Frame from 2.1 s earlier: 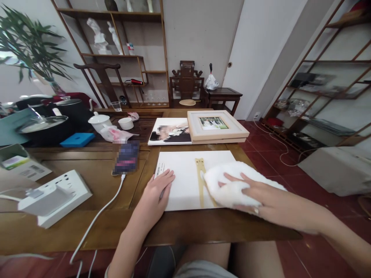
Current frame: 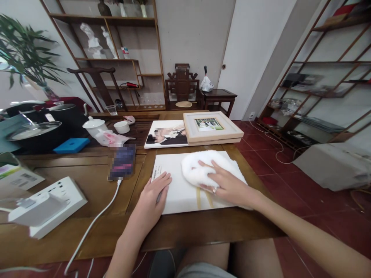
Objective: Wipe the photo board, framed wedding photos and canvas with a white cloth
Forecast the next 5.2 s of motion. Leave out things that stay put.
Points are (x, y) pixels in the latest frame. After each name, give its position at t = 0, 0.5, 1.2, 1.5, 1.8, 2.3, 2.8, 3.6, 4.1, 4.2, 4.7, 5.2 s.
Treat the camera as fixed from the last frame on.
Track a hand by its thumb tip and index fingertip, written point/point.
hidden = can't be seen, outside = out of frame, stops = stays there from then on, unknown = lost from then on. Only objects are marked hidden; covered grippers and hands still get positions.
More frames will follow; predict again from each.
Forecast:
fluffy white cloth: (208, 169) (205, 187) (193, 161) (190, 199) (199, 176) (173, 162) (199, 159) (237, 206) (217, 158) (218, 158) (231, 188) (208, 161)
left hand: (167, 188)/(175, 181) (167, 188)/(175, 181) (166, 187)/(173, 174) (163, 187)/(169, 170) (167, 188)/(172, 176) stops
right hand: (204, 187)/(198, 185) (214, 218)/(195, 217) (187, 182)/(176, 178) (197, 239)/(179, 238) (200, 197)/(194, 195) (157, 169)/(162, 169) (193, 165)/(192, 165) (266, 243)/(239, 242) (213, 170)/(209, 165) (215, 170)/(208, 166) (241, 206)/(225, 199) (209, 176)/(198, 173)

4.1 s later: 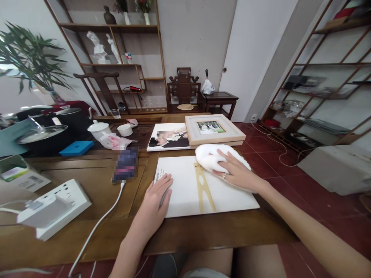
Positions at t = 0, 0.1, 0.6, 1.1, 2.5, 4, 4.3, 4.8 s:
fluffy white cloth: (219, 161) (220, 161) (233, 192) (210, 164) (204, 184) (190, 196) (201, 173) (177, 161)
left hand: (170, 191)/(176, 181) (170, 191)/(175, 181) (170, 191)/(175, 181) (169, 191)/(175, 181) (170, 191)/(175, 181) (164, 192)/(163, 168) (171, 191)/(176, 180) (170, 191)/(176, 181)
right hand: (215, 173)/(211, 168) (218, 173)/(210, 169) (244, 210)/(228, 203) (212, 179)/(200, 176) (221, 212)/(195, 204) (189, 232)/(175, 228) (188, 182)/(192, 182) (169, 168)/(167, 167)

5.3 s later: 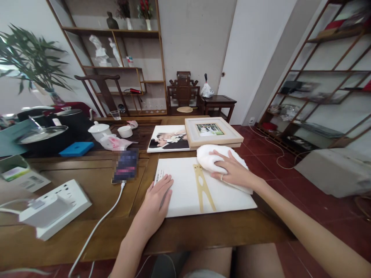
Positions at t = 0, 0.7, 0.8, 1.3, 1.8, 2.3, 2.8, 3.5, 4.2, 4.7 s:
fluffy white cloth: (220, 161) (233, 193) (227, 182) (229, 187) (223, 171) (233, 198) (212, 166) (206, 177) (181, 183) (212, 176)
left hand: (170, 192)/(176, 182) (170, 191)/(175, 181) (171, 191)/(175, 181) (171, 192)/(175, 182) (171, 192)/(176, 182) (171, 192)/(176, 182) (171, 191)/(176, 182) (171, 192)/(176, 182) (153, 181)/(159, 177) (171, 192)/(177, 182)
right hand: (213, 174)/(211, 170) (261, 213)/(241, 218) (249, 200)/(231, 203) (249, 212)/(227, 209) (224, 183)/(212, 181) (238, 224)/(219, 215) (203, 174)/(195, 171) (208, 193)/(203, 194) (188, 210)/(172, 210) (223, 195)/(211, 195)

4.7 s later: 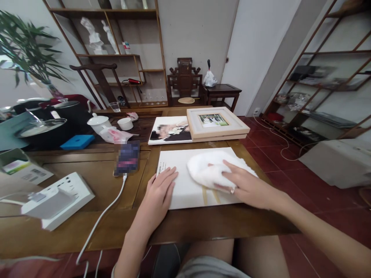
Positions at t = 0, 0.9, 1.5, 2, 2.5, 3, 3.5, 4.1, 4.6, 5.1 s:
fluffy white cloth: (216, 168) (201, 154) (231, 168) (234, 173) (225, 170) (231, 176) (219, 168) (211, 160) (212, 189) (197, 155)
right hand: (228, 187)/(215, 188) (191, 151)/(191, 155) (241, 189)/(226, 186) (236, 183)/(229, 178) (226, 182)/(215, 178) (227, 175)/(223, 175) (226, 191)/(208, 186) (206, 172)/(195, 169) (225, 225)/(198, 221) (191, 166)/(178, 159)

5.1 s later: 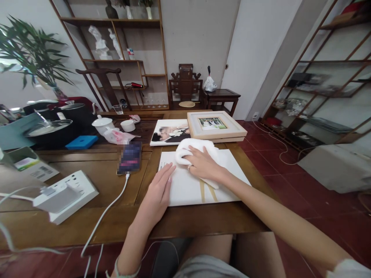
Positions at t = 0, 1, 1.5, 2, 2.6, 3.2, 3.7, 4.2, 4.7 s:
fluffy white cloth: (196, 156) (197, 165) (204, 154) (234, 173) (226, 155) (246, 190) (227, 163) (238, 178) (194, 155)
left hand: (171, 179)/(177, 168) (172, 181)/(177, 174) (171, 182)/(177, 175) (171, 182)/(177, 175) (174, 183)/(176, 175) (174, 182)/(177, 174) (174, 182)/(176, 174) (174, 182)/(177, 174) (169, 177)/(175, 178)
right hand: (190, 166)/(178, 159) (186, 166)/(180, 163) (193, 150)/(193, 143) (240, 191)/(230, 186) (226, 159)/(214, 154) (252, 202)/(245, 204) (223, 169)/(211, 164) (232, 178)/(226, 172) (184, 166)/(174, 163)

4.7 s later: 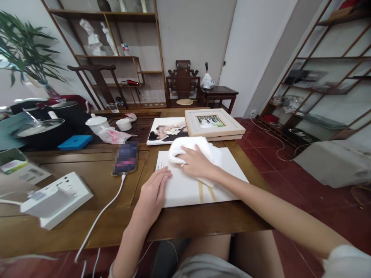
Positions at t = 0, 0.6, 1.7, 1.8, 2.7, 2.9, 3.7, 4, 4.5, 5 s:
fluffy white cloth: (191, 154) (204, 187) (184, 167) (183, 176) (196, 175) (196, 177) (244, 159) (243, 160) (210, 176) (294, 153)
white-backed wedding photo board with gold stand: (202, 176) (202, 176) (202, 176) (202, 176) (202, 176) (202, 176) (206, 174) (207, 172) (198, 175) (243, 120)
left hand: (166, 178)/(173, 178) (167, 179)/(169, 172) (158, 177)/(157, 166) (156, 177)/(154, 166) (159, 169)/(163, 165) (159, 167)/(164, 165) (164, 169)/(160, 164) (157, 166)/(152, 158) (135, 157)/(129, 140) (167, 176)/(167, 164)
right hand: (181, 165)/(171, 162) (221, 217)/(199, 213) (184, 193)/(172, 187) (186, 205)/(172, 200) (191, 207)/(188, 189) (194, 208)/(189, 191) (241, 169)/(234, 160) (239, 169)/(233, 161) (213, 196)/(204, 193) (260, 132)/(255, 122)

